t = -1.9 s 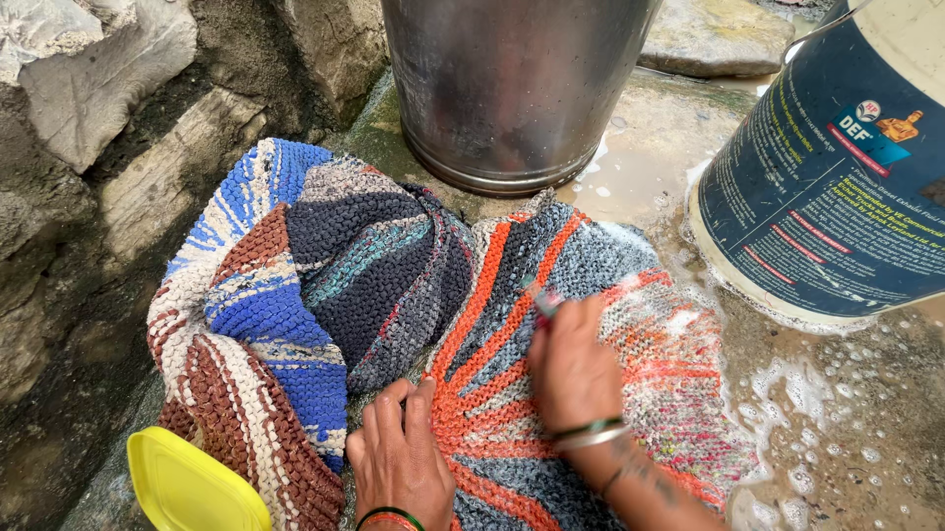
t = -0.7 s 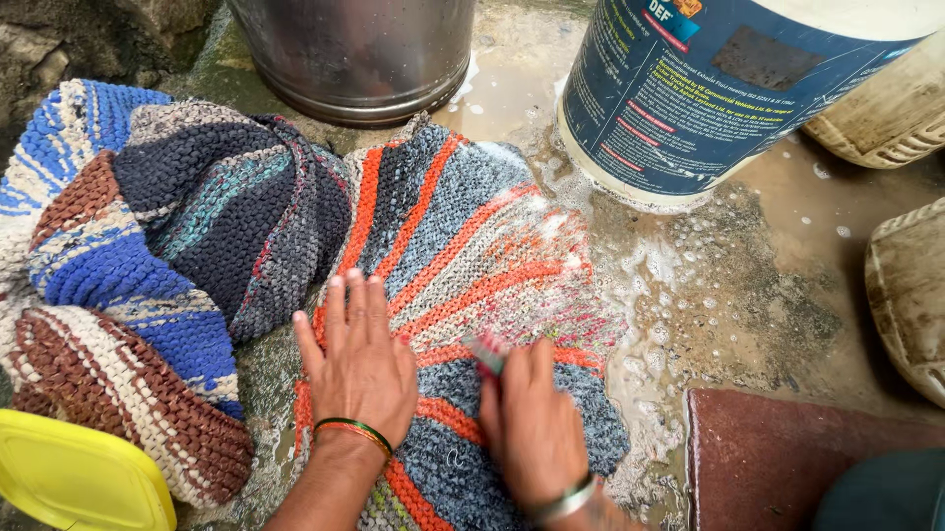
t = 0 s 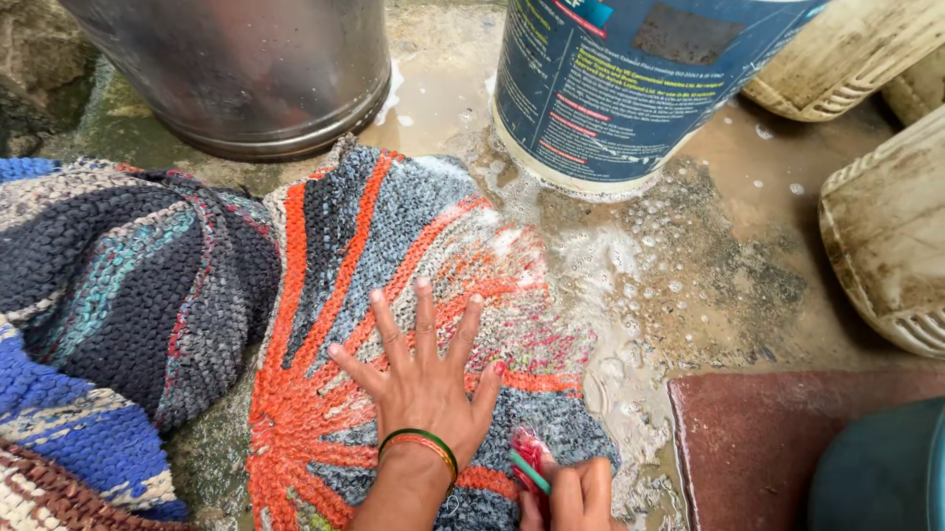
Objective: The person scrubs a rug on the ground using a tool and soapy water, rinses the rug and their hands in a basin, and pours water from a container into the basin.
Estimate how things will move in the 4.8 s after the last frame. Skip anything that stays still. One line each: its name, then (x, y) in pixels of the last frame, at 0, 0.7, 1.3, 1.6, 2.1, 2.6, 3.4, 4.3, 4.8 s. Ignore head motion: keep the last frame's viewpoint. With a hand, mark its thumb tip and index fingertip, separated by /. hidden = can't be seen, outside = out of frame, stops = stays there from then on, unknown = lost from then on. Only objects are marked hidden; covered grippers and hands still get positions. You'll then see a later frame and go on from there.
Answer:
orange and grey striped knitted rug: (413, 339) (413, 339) (429, 315) (413, 300) (412, 299) (416, 328) (426, 344) (440, 362) (425, 329)
red scrub brush with green handle: (532, 463) (537, 404) (621, 352) (651, 338) stops
left hand: (491, 370)/(475, 294) (494, 367)/(478, 288) (424, 224)/(391, 144) (419, 219)/(390, 199) (476, 338)/(487, 292) (461, 336)/(446, 292) (441, 368)/(427, 303) (449, 400)/(451, 378) (425, 224)/(388, 163)
right hand: (527, 467)/(547, 447) (531, 426)/(549, 409) (605, 360)/(642, 348) (456, 267)/(486, 194) (558, 266)/(550, 248) (447, 301)/(455, 261) (452, 339)/(458, 286) (466, 370)/(471, 338) (452, 220)/(478, 202)

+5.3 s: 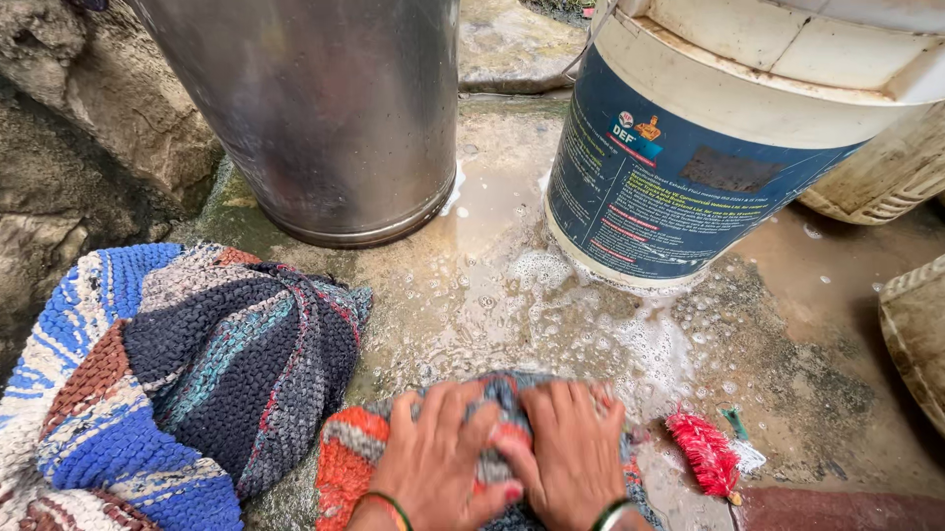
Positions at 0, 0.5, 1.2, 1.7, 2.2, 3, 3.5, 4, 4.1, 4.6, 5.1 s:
orange and grey striped knitted rug: (480, 457) (488, 441) (491, 443) (484, 438) (470, 443) (480, 428) (474, 444) (491, 498) (498, 501) (508, 513) (495, 502)
left hand: (506, 486)/(487, 414) (492, 436)/(482, 370) (487, 351)/(462, 318) (513, 445)/(487, 382) (497, 474)/(507, 411) (530, 398)/(520, 339) (514, 378)/(500, 342) (530, 530)/(542, 510) outside/(543, 530) (551, 386)/(534, 355) (532, 420)/(521, 377)
right hand: (509, 443)/(531, 405) (535, 433)/(539, 388) (519, 340)/(532, 320) (529, 412)/(539, 381) (548, 442)/(545, 401) (554, 391)/(557, 354) (551, 359)/(553, 343) (556, 527)/(555, 504) outside/(556, 518) (567, 375)/(565, 350) (557, 389)/(560, 374)

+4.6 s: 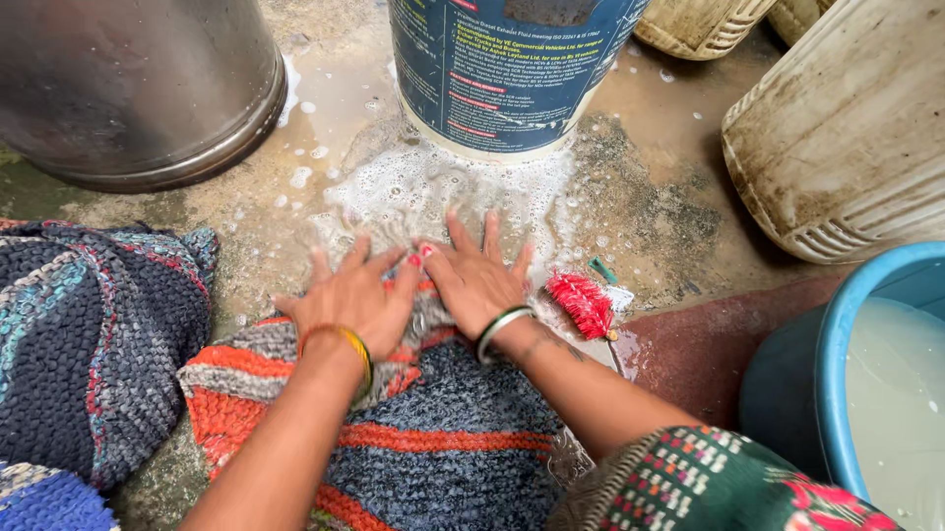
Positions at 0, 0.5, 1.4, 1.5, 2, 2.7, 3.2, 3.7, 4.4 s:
orange and grey striped knitted rug: (399, 406) (378, 400) (385, 387) (382, 389) (368, 397) (368, 375) (355, 384) (96, 203) (383, 335)
left hand: (412, 272)/(395, 248) (399, 311)/(382, 273) (386, 271)/(366, 231) (380, 250)/(343, 214) (412, 438)/(390, 335) (410, 386)/(361, 331) (402, 356)/(337, 297) (348, 210)/outside (364, 368)/(340, 335)
right hand: (430, 258)/(429, 236) (419, 274)/(421, 259) (399, 236)/(402, 218) (383, 244)/(407, 184) (382, 384)/(403, 332) (411, 325)/(408, 308) (386, 261)/(397, 272) outside (441, 322)/(458, 297)

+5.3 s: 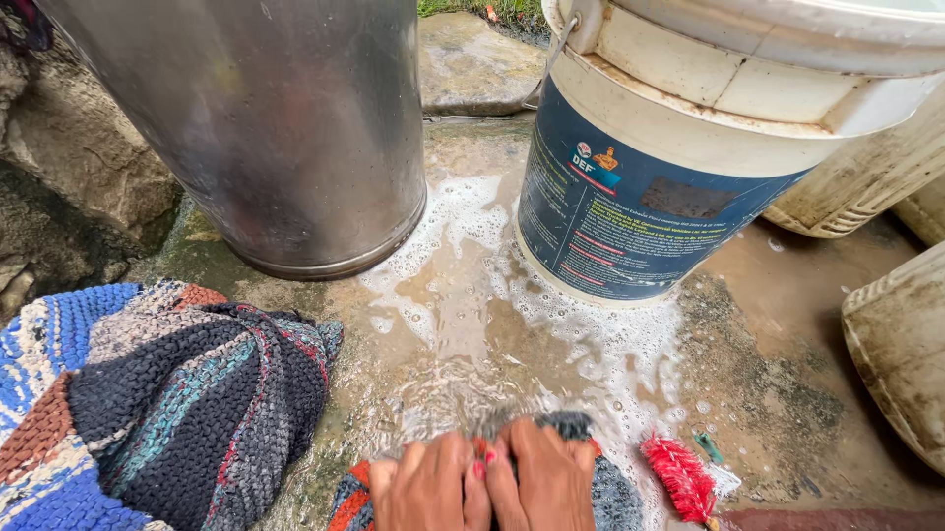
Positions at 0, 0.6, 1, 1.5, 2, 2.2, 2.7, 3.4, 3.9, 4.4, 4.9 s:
orange and grey striped knitted rug: (480, 479) (480, 450) (485, 452) (488, 467) (481, 450) (488, 465) (485, 463) (488, 468) (494, 506) (486, 516) (493, 508)
left hand: (485, 467)/(470, 449) (475, 402)/(466, 358) (487, 453)/(490, 382) (490, 464)/(490, 417) (480, 354)/(458, 307) (494, 480)/(488, 419) (492, 352)/(462, 300) (502, 355)/(476, 303) (518, 511)/(509, 431) (498, 445)/(493, 394) (508, 397)/(497, 332)
right hand: (491, 461)/(504, 451) (502, 383)/(503, 343) (507, 431)/(508, 372) (512, 461)/(501, 405) (504, 350)/(514, 309) (515, 462)/(509, 405) (509, 350)/(533, 312) (523, 343)/(545, 301) (511, 506)/(523, 432) (529, 449)/(524, 386) (526, 398)/(536, 343)

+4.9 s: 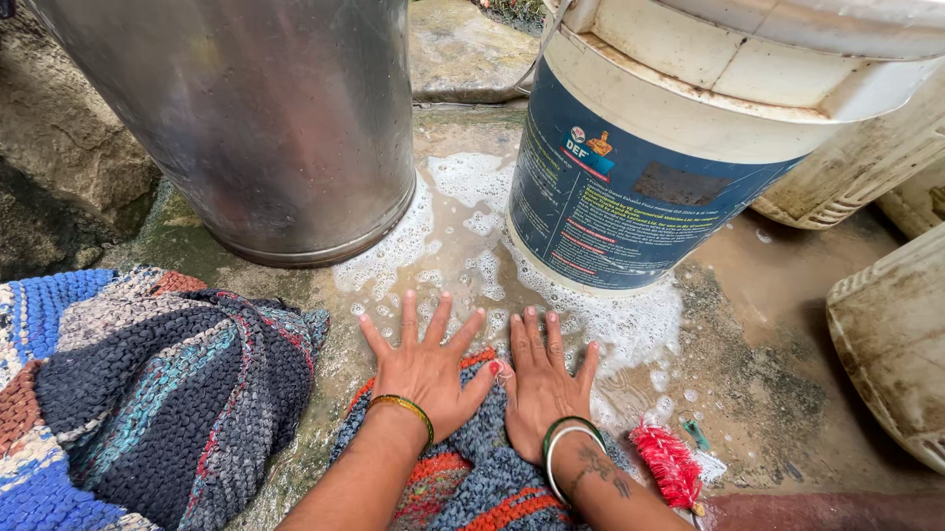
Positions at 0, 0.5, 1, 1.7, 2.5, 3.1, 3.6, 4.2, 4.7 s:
orange and grey striped knitted rug: (472, 465) (456, 494) (469, 488) (456, 515) (530, 511) (515, 487) stops
left hand: (490, 370)/(480, 307) (468, 510)/(477, 467) (515, 394)/(477, 346) (494, 475)/(473, 455) (577, 341)/(515, 289) outside outside outside outside
right hand: (509, 372)/(518, 319) (499, 488)/(498, 448) (515, 421)/(543, 367) (486, 477)/(503, 469) (773, 357)/(753, 356) outside outside outside outside

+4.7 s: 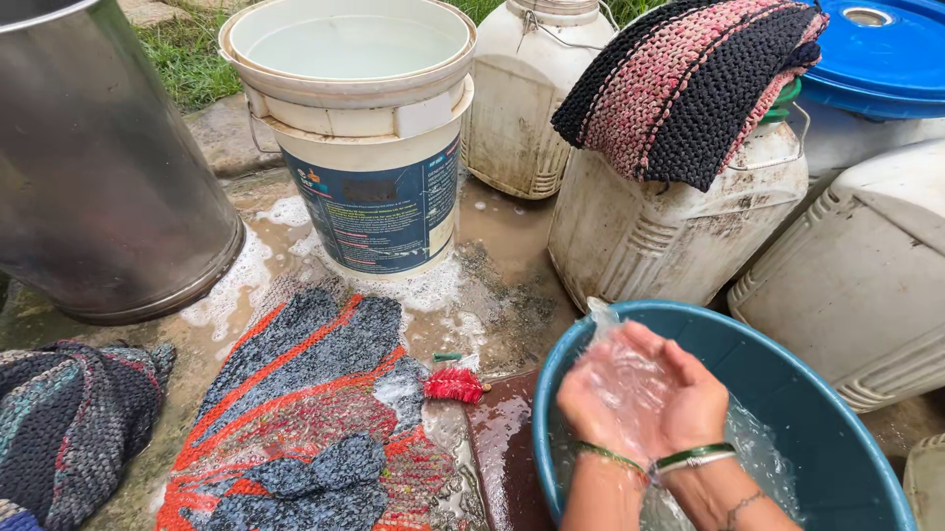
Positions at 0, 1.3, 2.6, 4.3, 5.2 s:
orange and grey striped knitted rug: (303, 420) (303, 420) (326, 435) (341, 367) (348, 371)
left hand: (599, 352)/(630, 344) (369, 330)/(385, 352) (324, 324)/(298, 319) (571, 338)/(580, 335) (305, 428)/(293, 384)
right hand: (671, 349)/(631, 334) (442, 361)/(409, 362) (452, 382)/(433, 341) unknown

